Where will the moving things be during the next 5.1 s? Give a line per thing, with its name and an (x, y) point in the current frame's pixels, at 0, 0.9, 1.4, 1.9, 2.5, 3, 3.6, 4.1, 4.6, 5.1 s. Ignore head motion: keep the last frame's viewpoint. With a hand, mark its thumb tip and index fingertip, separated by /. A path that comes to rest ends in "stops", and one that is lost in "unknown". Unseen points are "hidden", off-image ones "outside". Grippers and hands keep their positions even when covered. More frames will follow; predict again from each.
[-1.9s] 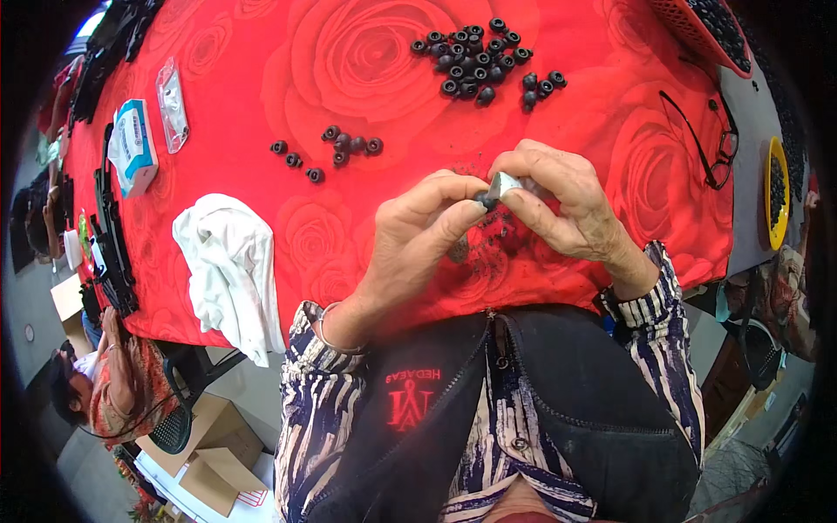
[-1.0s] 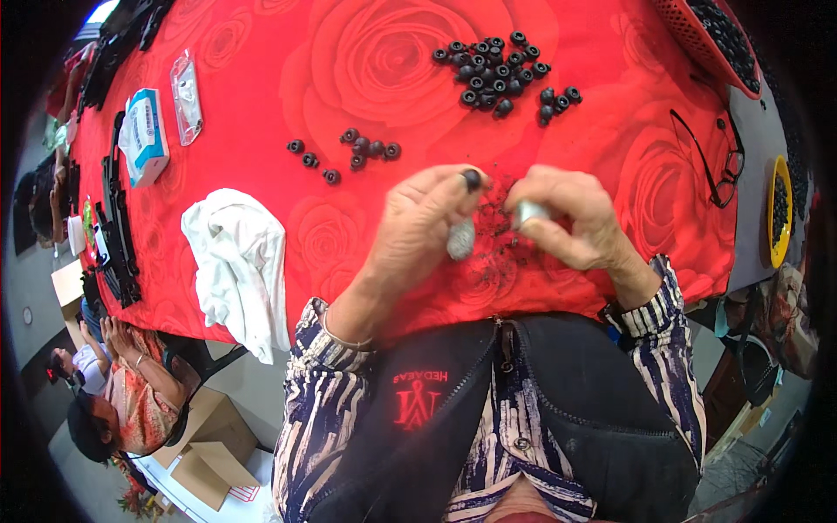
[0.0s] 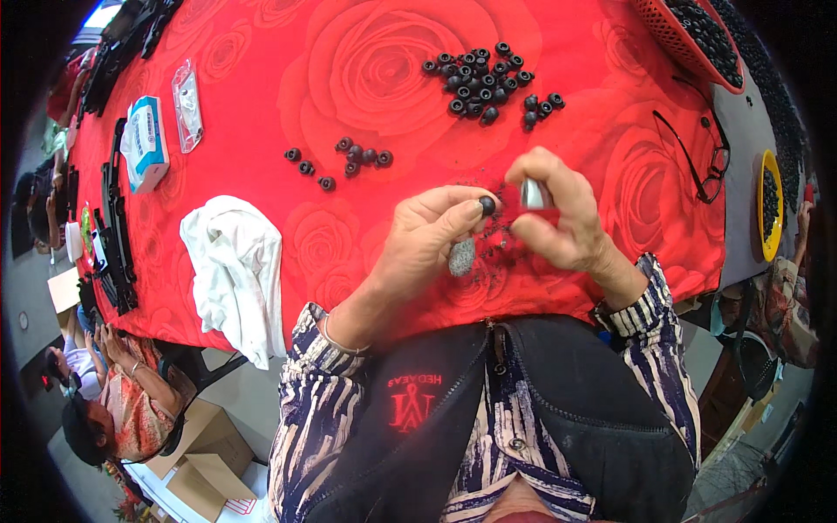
small trimming knife with pale wrapped handle: (532, 195) (507, 193) (505, 192) (504, 192) (492, 239) (515, 235) (541, 117) (528, 200) (544, 158) (547, 172)
gray speckled hand tool: (462, 255) (460, 254) (456, 252) (456, 253) (446, 242) (465, 266) (449, 249) (435, 235) (442, 242) (449, 249)
black plastic bead: (487, 205) (490, 207) (488, 205) (490, 206) (465, 186) (493, 210) (364, 139) (387, 131) stops
black plastic bead: (544, 109) (544, 109) (544, 109) (544, 109) (544, 109) (544, 109) (544, 109) (544, 109) (544, 109) (461, 193)
left hand: (470, 203)/(489, 198) (474, 209)/(488, 199) (475, 207)/(486, 198) (476, 209)/(486, 200) (461, 193)/(477, 191) (474, 207)/(496, 210) (371, 147)/(364, 141) (456, 180)/(454, 167) (415, 176)/(407, 164) (458, 202)/(451, 190)
right hand: (514, 210)/(516, 184) (509, 200)/(504, 182) (508, 206)/(506, 184) (506, 204)/(505, 183) (500, 244)/(502, 226) (499, 226)/(497, 201) (545, 120)/(545, 96) (513, 179)/(518, 172) (532, 156)/(533, 141) (527, 167)/(529, 153)

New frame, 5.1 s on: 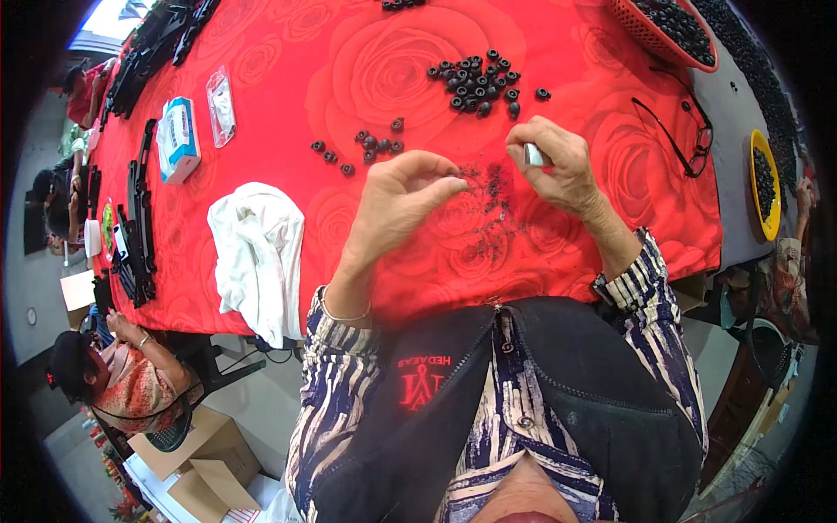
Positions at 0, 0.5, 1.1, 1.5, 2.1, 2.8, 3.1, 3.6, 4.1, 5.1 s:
small trimming knife with pale wrapped handle: (534, 154) (519, 190) (516, 211) (523, 237) (503, 171) (498, 177) (499, 178) (498, 182) (499, 210) (521, 194)
gray speckled hand tool: (450, 222) (457, 228) (462, 237) (462, 242) (458, 228) (460, 229) (462, 230) (461, 232) (448, 212) (425, 202)
black plastic bead: (460, 177) (480, 188) (491, 200) (489, 205) (483, 193) (485, 194) (487, 196) (487, 199) (457, 169) (441, 155)
left hand: (457, 181)/(452, 174) (466, 190)/(480, 174) (478, 197)/(491, 194) (473, 199)/(492, 195) (473, 195)/(483, 181) (470, 193)/(485, 183) (472, 191)/(489, 188) (473, 189)/(486, 192) (445, 161)/(463, 163) (433, 159)/(438, 154)
right hand: (516, 152)/(516, 138) (499, 194)/(488, 168) (497, 214)/(480, 181) (494, 214)/(489, 184) (506, 182)/(498, 166) (503, 189)/(498, 169) (504, 189)/(498, 171) (504, 191)/(499, 176) (499, 224)/(496, 205) (495, 193)/(503, 179)

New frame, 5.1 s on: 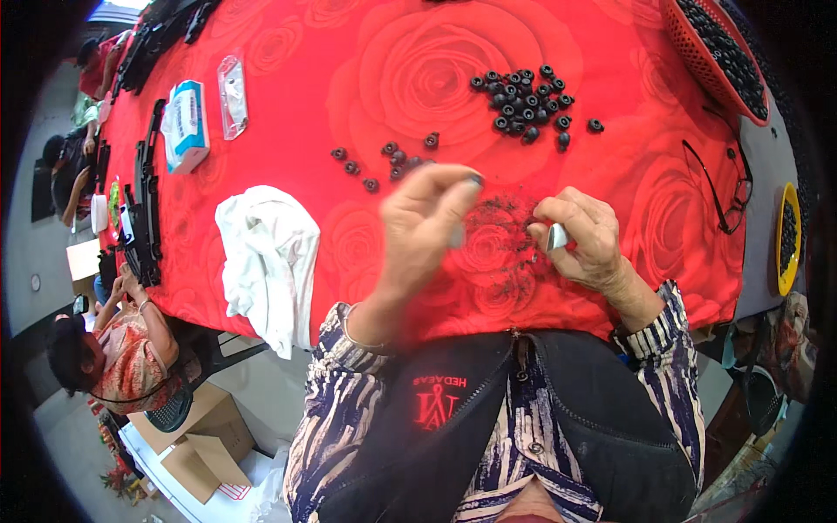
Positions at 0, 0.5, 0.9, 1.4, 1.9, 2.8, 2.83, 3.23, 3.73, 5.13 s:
small trimming knife with pale wrapped handle: (557, 237) (547, 220) (540, 209) (536, 197) (543, 184) (550, 174) (552, 175) (532, 194) (548, 180) (557, 178)
gray speckled hand tool: (455, 235) (414, 195) (386, 168) (357, 141) (321, 221) (283, 334) (284, 334) (298, 362) hidden hidden
small bunch of black plastic beads: (383, 165) (383, 165) (389, 152) (362, 234) (343, 305) (348, 367) (348, 369) (351, 394) hidden hidden
left hand: (468, 188)/(473, 181) (341, 143)/(323, 133) (419, 133)/(376, 110) (435, 148)/(427, 134) (369, 260)/(357, 255) (331, 321)/(324, 325) (332, 322)/(325, 327) (368, 348)/(356, 355) (446, 102)/(434, 69) (469, 147)/(471, 127)
right hand: (530, 230)/(541, 218) (530, 216)/(537, 207) (527, 207)/(534, 196) (532, 203)/(530, 188) (530, 190)/(530, 175) (532, 172)/(537, 162) (533, 173)/(538, 164) (526, 197)/(529, 185) (536, 180)/(541, 171) (552, 180)/(553, 163)

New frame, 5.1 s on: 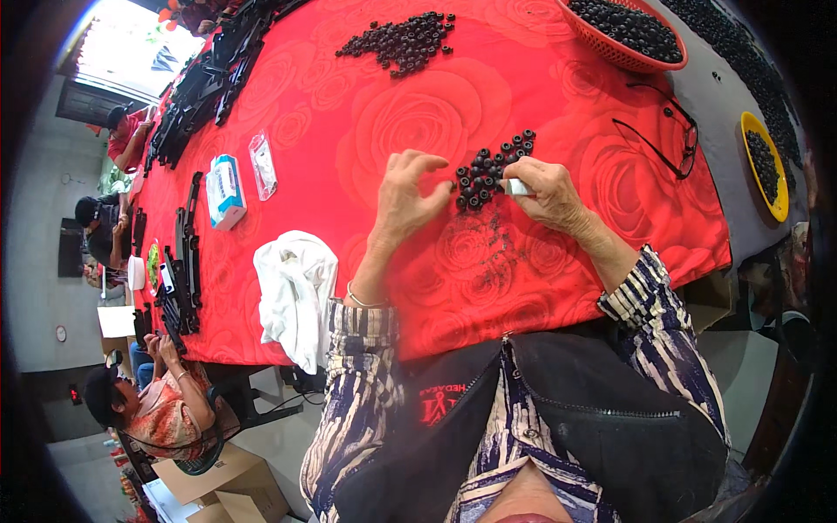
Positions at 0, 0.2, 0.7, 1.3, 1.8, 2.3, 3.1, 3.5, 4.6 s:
small trimming knife with pale wrapped handle: (515, 187) (516, 189) (521, 193) (487, 177) (506, 217) (505, 219) (513, 223) stops
gray speckled hand tool: hidden hidden hidden (469, 214) (464, 241) (469, 237) (467, 237) (472, 238) (466, 246)
black plastic bead: (452, 187) (455, 184) (442, 167) (468, 175) (484, 208) (486, 203) (481, 199) (481, 200) (473, 209)
left hand: (441, 180)/(440, 165) (450, 191)/(446, 180) (436, 169)/(438, 159) (456, 173)/(461, 165) (474, 208)/(486, 208) (475, 200)/(489, 201) (469, 202)/(493, 197) (467, 200)/(484, 190) (460, 211)/(472, 200)
right hand: (512, 191)/(507, 176) (512, 192)/(508, 177) (514, 196)/(511, 183) (476, 185)/(474, 166) (488, 219)/(480, 199) (486, 217)/(479, 194) (487, 211)/(476, 186) (490, 211)/(483, 190) (487, 218)/(484, 200)

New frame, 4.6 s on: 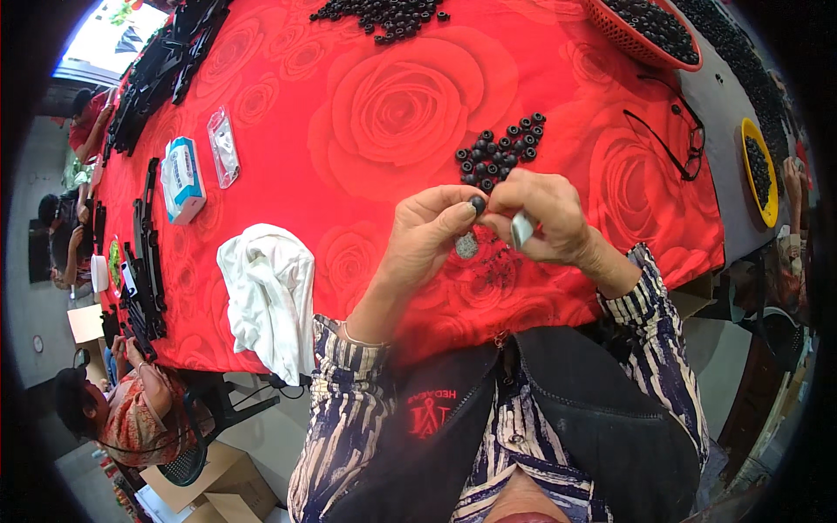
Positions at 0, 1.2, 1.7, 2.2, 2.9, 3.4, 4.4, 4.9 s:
small trimming knife with pale wrapped handle: (521, 229) (489, 192) (489, 194) (492, 210) (509, 243) (515, 197) (503, 201) (518, 200)
gray speckled hand tool: (467, 246) (462, 244) (464, 246) (441, 232) (472, 256) (467, 252) (456, 242) (464, 258)
black plastic bead: (476, 204) (475, 205) (475, 206) (436, 186) (481, 212) hidden hidden (402, 199)
black plastic bead: hidden hidden hidden hidden hidden (484, 186) (473, 199) (483, 214)
left hand: (462, 205)/(475, 192) (461, 209)/(473, 192) (461, 207)/(476, 197) (428, 190)/(449, 183) (468, 206)/(487, 200) (410, 191)/(405, 184) (473, 209)/(468, 198) (471, 219)/(488, 210)
right hand: (494, 216)/(495, 196) (495, 202)/(485, 178) (495, 206)/(488, 182) (493, 223)/(489, 208) (497, 227)/(488, 201) (489, 188)/(501, 180) (483, 209)/(479, 192) (491, 224)/(487, 206)

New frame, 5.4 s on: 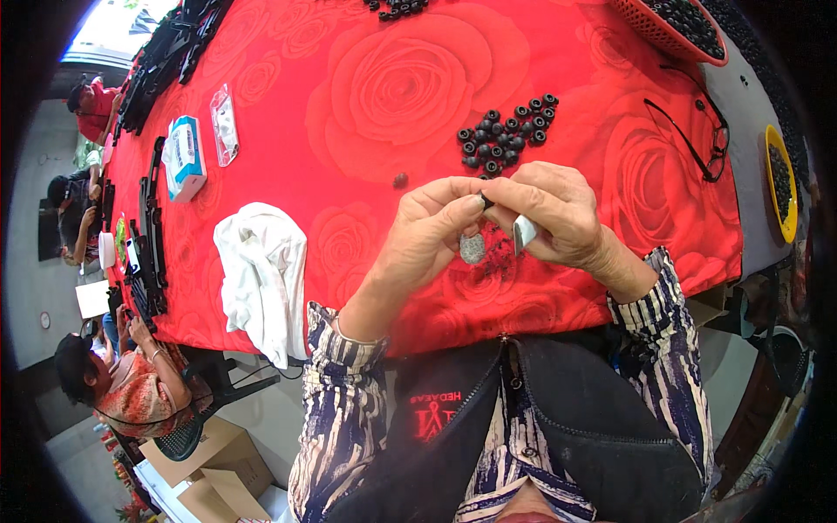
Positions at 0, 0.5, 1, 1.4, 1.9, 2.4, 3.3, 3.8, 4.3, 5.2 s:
small trimming knife with pale wrapped handle: (523, 233) (505, 183) (500, 186) (502, 185) (504, 193) (505, 193) (505, 183) (500, 199) (505, 216) (526, 236)
right hand: (505, 217)/(489, 186) (511, 198)/(503, 172) (506, 197)/(500, 174) (509, 200)/(502, 175) (511, 204)/(501, 183) (510, 206)/(502, 186) (509, 190)/(503, 173) (506, 206)/(500, 185) (502, 222)/(493, 187) (497, 221)/(506, 197)

